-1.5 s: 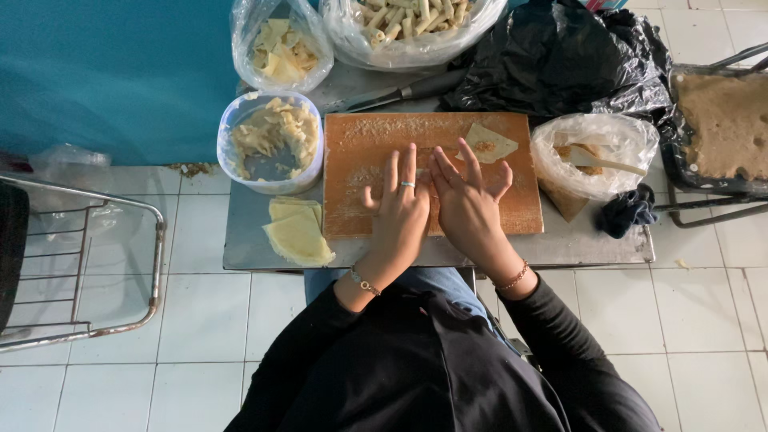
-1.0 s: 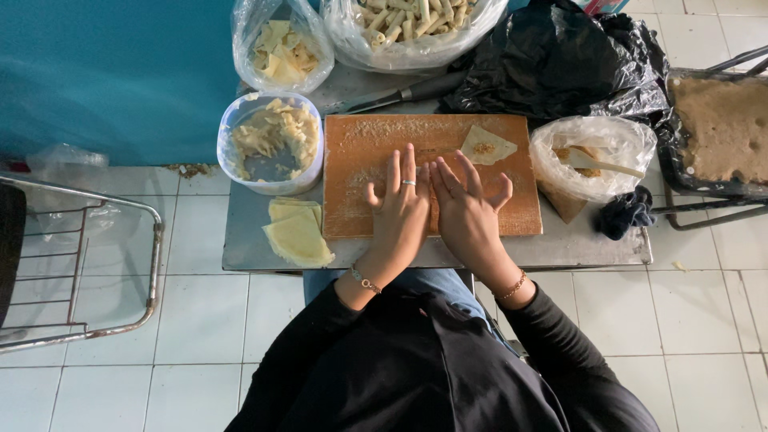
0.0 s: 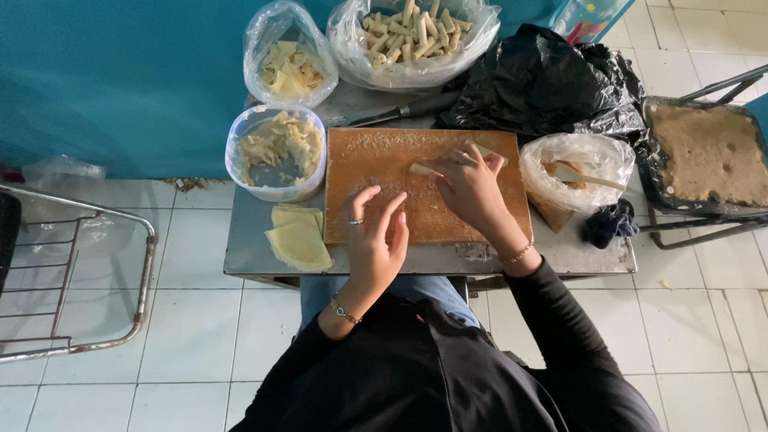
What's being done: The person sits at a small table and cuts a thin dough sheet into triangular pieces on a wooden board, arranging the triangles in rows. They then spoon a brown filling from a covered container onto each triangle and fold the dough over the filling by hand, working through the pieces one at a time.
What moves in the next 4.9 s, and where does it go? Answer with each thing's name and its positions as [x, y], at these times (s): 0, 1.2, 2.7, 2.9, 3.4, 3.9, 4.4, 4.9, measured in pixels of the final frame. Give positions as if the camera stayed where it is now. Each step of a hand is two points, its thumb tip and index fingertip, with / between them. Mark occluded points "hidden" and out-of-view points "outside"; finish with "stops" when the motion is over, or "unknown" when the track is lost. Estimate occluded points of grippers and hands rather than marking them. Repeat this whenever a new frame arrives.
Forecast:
rolled dough stick: [426, 172] [253, 189] [287, 182] [303, 183] [306, 188] [308, 193] [313, 194] [315, 192]
left hand: [401, 216]/[403, 194] [260, 194]/[246, 186] [293, 191]/[283, 183] [309, 192]/[304, 186] [311, 195]/[303, 186] [314, 200]/[308, 195] [316, 202]/[312, 189] [315, 199]/[317, 188]
right hand: [436, 181]/[421, 165] [284, 170]/[282, 155] [357, 147]/[353, 137] [359, 177]/[360, 163] [349, 212]/[350, 178] [364, 219]/[370, 192] [361, 219]/[368, 200] [366, 216]/[373, 200]

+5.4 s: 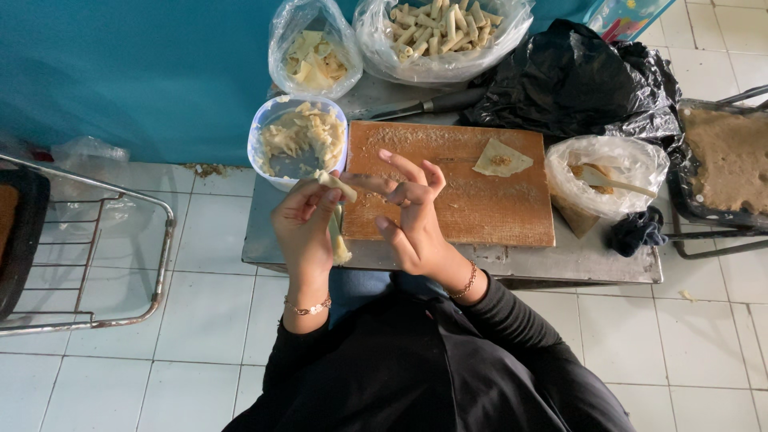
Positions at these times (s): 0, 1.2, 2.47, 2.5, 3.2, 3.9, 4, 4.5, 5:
dough wrapper with brown filling: [500, 160] [500, 160] [500, 160] [500, 160] [503, 159] [492, 204] [487, 217] [494, 221] [488, 224]
left hand: [338, 194]/[336, 185] [339, 195]/[328, 194] [461, 184]/[449, 185] [466, 179]/[454, 180] [475, 159]/[476, 158] [471, 207]/[465, 205] [469, 217]/[463, 216] [476, 224]/[475, 214] [472, 225]/[481, 210]
right hand: [381, 213]/[393, 196] [369, 220]/[391, 196] [521, 156]/[530, 148] [524, 162]/[534, 154] [514, 163]/[521, 160] [497, 208]/[502, 204] [493, 220]/[501, 213] [491, 231]/[527, 203] [483, 236]/[510, 208]

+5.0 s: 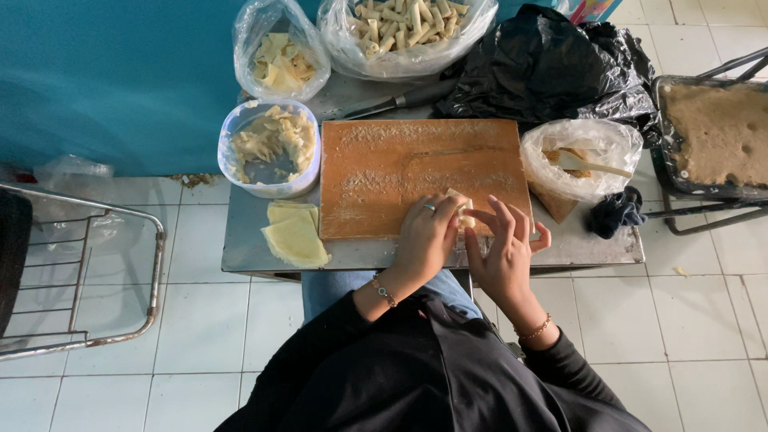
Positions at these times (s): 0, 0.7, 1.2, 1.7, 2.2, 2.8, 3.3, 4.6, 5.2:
dough wrapper with brown filling: [463, 216] [459, 210] [459, 208] [458, 211] [458, 208] [459, 205] [455, 206] [453, 201] [450, 200]
left hand: [456, 217]/[463, 201] [455, 233]/[455, 217] [456, 222]/[447, 217] [458, 237]/[449, 217] [456, 225]/[447, 219] [462, 218]/[448, 212] [454, 228]/[454, 218] [448, 216]/[451, 202] [442, 219]/[453, 200]
right hand: [468, 228]/[492, 198] [473, 234]/[484, 202] [474, 238]/[474, 214] [471, 237]/[475, 213] [472, 235]/[480, 204] [466, 215]/[478, 207] [472, 219]/[474, 214] [461, 213]/[461, 206] [467, 211]/[460, 208]

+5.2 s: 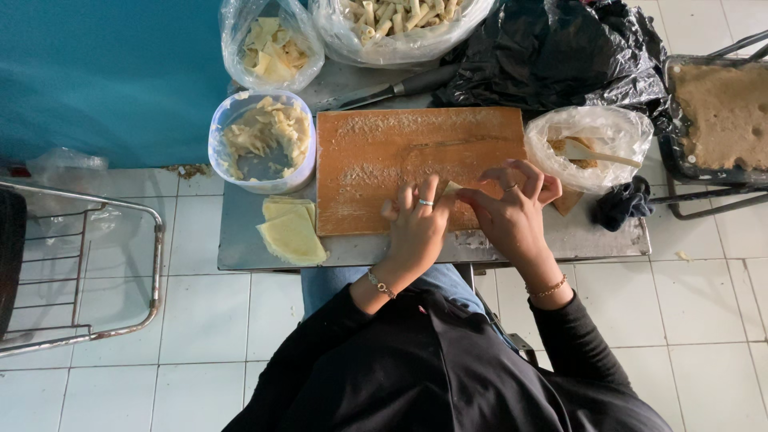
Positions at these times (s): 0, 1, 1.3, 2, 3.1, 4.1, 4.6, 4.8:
dough wrapper with brown filling: [451, 191] hidden hidden [441, 182] [455, 166] hidden hidden hidden
small stack of dough wrappers: [292, 240] [292, 240] [292, 240] [292, 240] [299, 229] stops
left hand: [443, 210]/[455, 190] [440, 199]/[442, 189] [438, 194]/[446, 180] [418, 198]/[433, 172] [288, 227]/[276, 215] [289, 225]/[281, 223] [284, 222]/[276, 208] [284, 220]/[279, 189]
right hand: [469, 202]/[462, 199] [469, 199]/[459, 190] [469, 198]/[456, 176] [471, 202]/[454, 176] [457, 175]/[452, 162] [425, 187]/[425, 134] [389, 230]/[378, 204] [390, 230]/[377, 208]

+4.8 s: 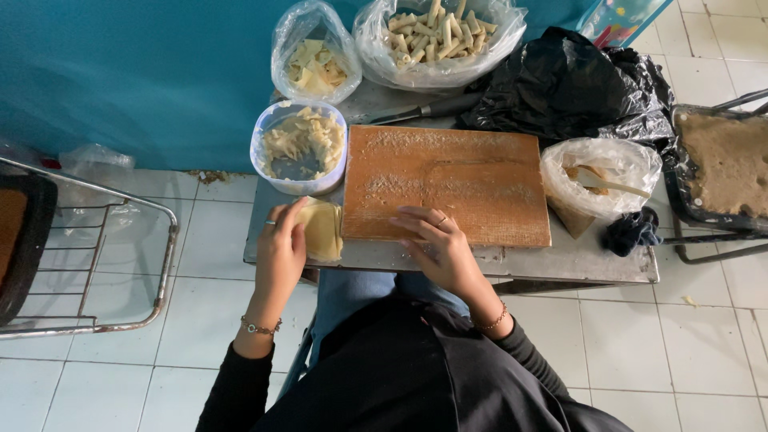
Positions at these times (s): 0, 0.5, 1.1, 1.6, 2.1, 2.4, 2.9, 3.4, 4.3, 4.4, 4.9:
small stack of dough wrappers: [319, 230] [317, 228] [369, 228] [412, 213] [415, 219] [409, 217] [403, 213] [423, 222] [429, 224] [426, 223] [406, 210]
triangular dough wrapper: hidden hidden hidden hidden [524, 188] [510, 197] [509, 208] [522, 214] stops
triangular dough wrapper: hidden hidden hidden hidden hidden hidden hidden hidden hidden [452, 213] [481, 192]
left hand: [302, 225]/[302, 195] [306, 229]/[299, 213] [377, 228]/[364, 202] [421, 235]/[415, 180] [414, 226]/[417, 190] [408, 221]/[409, 182] [403, 213]/[402, 181] [414, 209]/[422, 187] [433, 232]/[433, 193] [432, 229]/[434, 192] [409, 215]/[407, 177]
right hand: [404, 242]/[394, 219] [407, 242]/[398, 221] [392, 268]/[392, 246] [433, 233]/[431, 219] [545, 189]/[540, 181] [509, 214]/[512, 209] [514, 227]/[515, 218] [444, 251]/[445, 225] [452, 225]/[447, 217] [465, 206]/[460, 207] [479, 213]/[484, 203]

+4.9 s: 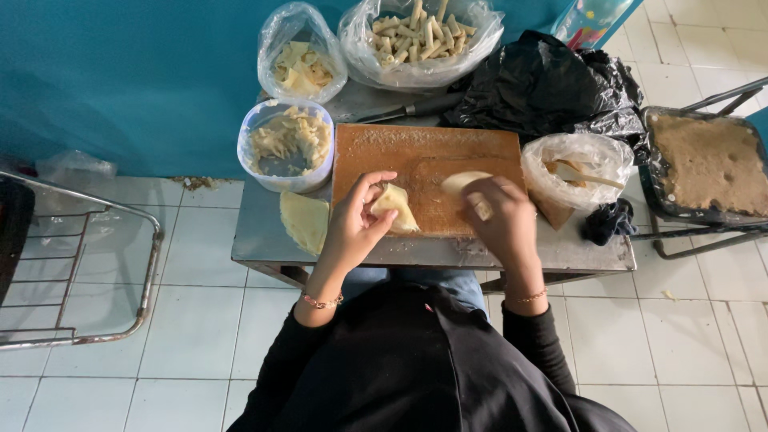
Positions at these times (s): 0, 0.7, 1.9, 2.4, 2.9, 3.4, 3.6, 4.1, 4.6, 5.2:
small stack of dough wrappers: [394, 208] [402, 210] [335, 180] [374, 205] [403, 205] [400, 209] [402, 207] [388, 209] stops
triangular dough wrapper: [466, 187] [448, 200] stops
triangular dough wrapper: hidden hidden [372, 200] [356, 200] [356, 200] [356, 200] [356, 200] hidden hidden hidden
triangular dough wrapper: hidden hidden hidden hidden hidden hidden hidden [550, 131] [471, 149] [468, 151]
left hand: [397, 212]/[394, 176] [410, 231]/[411, 182] [344, 191]/[320, 154] [379, 204]/[366, 164] [408, 223]/[399, 171] [411, 220]/[405, 182] [409, 219]/[405, 183] [398, 214]/[395, 185] stops
right hand: [465, 210]/[470, 200] [417, 234]/[422, 209] [369, 220]/[371, 218] [421, 230]/[422, 216] [424, 220]/[424, 213] [424, 222]/[421, 212] [423, 220]/[421, 212] [536, 146]/[538, 142] [468, 170]/[470, 160] [473, 168]/[474, 165]

